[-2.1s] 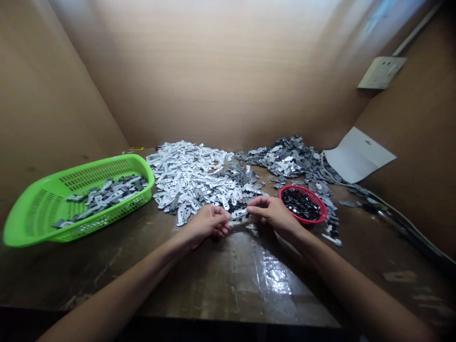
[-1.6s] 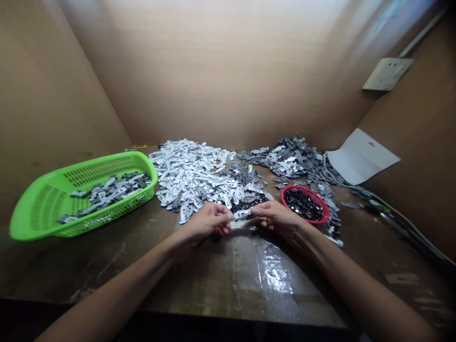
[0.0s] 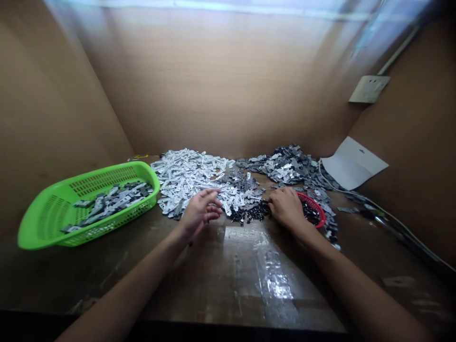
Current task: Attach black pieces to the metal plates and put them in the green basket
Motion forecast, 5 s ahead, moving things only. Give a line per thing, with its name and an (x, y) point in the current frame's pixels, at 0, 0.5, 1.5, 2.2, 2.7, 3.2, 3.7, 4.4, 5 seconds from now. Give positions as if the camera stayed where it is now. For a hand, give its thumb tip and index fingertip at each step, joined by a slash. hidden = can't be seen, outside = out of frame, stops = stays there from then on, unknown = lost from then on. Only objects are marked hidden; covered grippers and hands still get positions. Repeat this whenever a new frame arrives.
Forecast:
gray metal plate: hidden (240, 214) (239, 221) (237, 218) (232, 210) (232, 211) (230, 209) (236, 216) (236, 222)
left hand: (215, 194)/(219, 191) (238, 217)/(233, 216) (236, 220)/(232, 227) (234, 218)/(230, 224) (227, 209)/(225, 216) (227, 208)/(224, 215) (227, 207)/(224, 215) (231, 216)/(228, 224) (233, 220)/(232, 227)
right hand: (270, 202)/(272, 203) (252, 215)/(246, 213) (251, 218)/(248, 216) (251, 217)/(248, 217) (249, 218)/(248, 216) (245, 223)/(241, 220) (249, 217)/(245, 215) (256, 204)/(253, 202) (239, 225)/(235, 222)

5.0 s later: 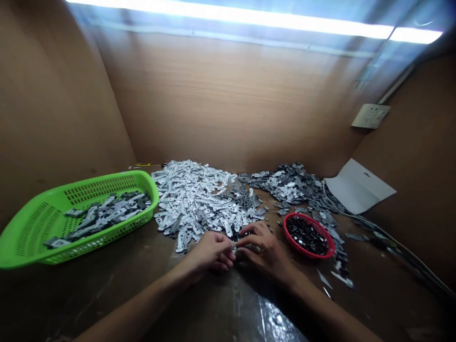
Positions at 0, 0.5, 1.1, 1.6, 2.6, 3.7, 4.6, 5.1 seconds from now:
silver slotted metal plate: hidden hidden hidden (256, 210) (247, 238) (243, 241) stops
right hand: (243, 251)/(237, 247) (247, 247)/(240, 240) (242, 219)/(239, 219) (264, 219)/(260, 211) (256, 232)/(254, 228) (252, 235)/(250, 233) stops

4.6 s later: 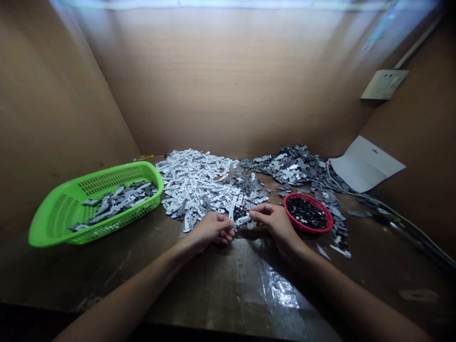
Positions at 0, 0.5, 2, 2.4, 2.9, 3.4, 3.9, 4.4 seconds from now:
gray metal plate: (242, 222) (241, 221) (158, 172) hidden hidden hidden hidden hidden
silver slotted metal plate: (244, 219) (242, 219) (158, 172) hidden hidden hidden hidden hidden
gray metal plate: hidden hidden hidden hidden (252, 185) (248, 198) (243, 213) (239, 218)
left hand: (236, 223)/(233, 230) (236, 223)/(233, 229) (163, 180)/(164, 182) (193, 185)/(197, 182) (230, 209)/(231, 211) (230, 213)/(229, 215) (233, 215)/(231, 220) (235, 216)/(232, 223)
right hand: (251, 213)/(251, 213) (251, 214)/(251, 213) (264, 203)/(260, 195) (261, 204)/(254, 194) (255, 193)/(252, 192) (255, 219)/(251, 218) (255, 211)/(252, 210) (251, 217)/(249, 217)

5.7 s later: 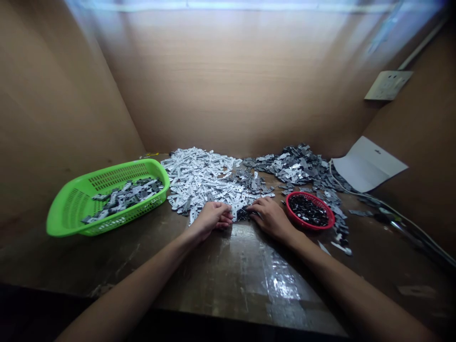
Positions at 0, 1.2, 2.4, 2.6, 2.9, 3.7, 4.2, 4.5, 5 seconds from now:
gray metal plate: (237, 208) (240, 219) stops
silver slotted metal plate: hidden hidden hidden hidden (259, 196) (246, 217) stops
left hand: (233, 207)/(231, 213) (240, 220)/(239, 225) stops
right hand: (253, 215)/(249, 210) (244, 219)/(243, 217) (265, 212)/(269, 210) (265, 208)/(267, 206) (266, 200)/(264, 197) (254, 211)/(252, 212) stops

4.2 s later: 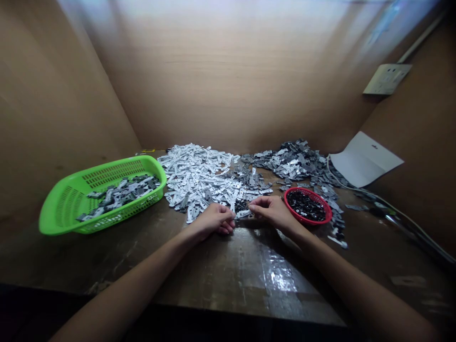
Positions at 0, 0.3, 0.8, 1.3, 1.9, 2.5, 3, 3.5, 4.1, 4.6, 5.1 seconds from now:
silver slotted metal plate: (244, 213) (244, 213) (242, 213) (253, 226) (252, 240) (252, 240) (252, 240) (250, 239) (249, 199) (246, 205) (243, 213)
right hand: (251, 207)/(250, 208) (251, 208)/(251, 208) (251, 207)/(251, 209) (259, 217)/(259, 218) (253, 216)/(252, 216) (253, 215)/(252, 215) (260, 237)/(255, 230) (261, 238)/(256, 235) (258, 201)/(254, 197) (252, 206)/(252, 205) (249, 208)/(250, 208)

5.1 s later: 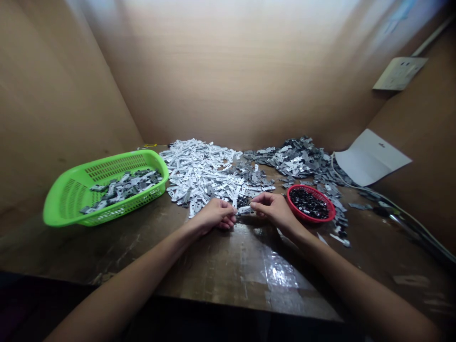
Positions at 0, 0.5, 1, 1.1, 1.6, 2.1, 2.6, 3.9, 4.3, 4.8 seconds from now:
gray metal plate: hidden hidden hidden hidden hidden hidden hidden hidden (238, 163) (247, 194)
left hand: (239, 211)/(235, 217) (239, 211)/(235, 217) (239, 210)/(235, 215) (238, 209)/(234, 214) (239, 206)/(236, 212) (243, 205)/(238, 206) (245, 214)/(245, 213) (172, 169)/(169, 166) (162, 234)/(192, 216) (244, 194)/(239, 198)
right hand: (252, 204)/(253, 204) (252, 205)/(252, 205) (253, 204)/(252, 203) (254, 202)/(253, 202) (255, 202)/(253, 209) (254, 203)/(255, 209) (250, 207)/(251, 210) (254, 178)/(248, 176) (247, 167)/(241, 169) (255, 193)/(252, 185)

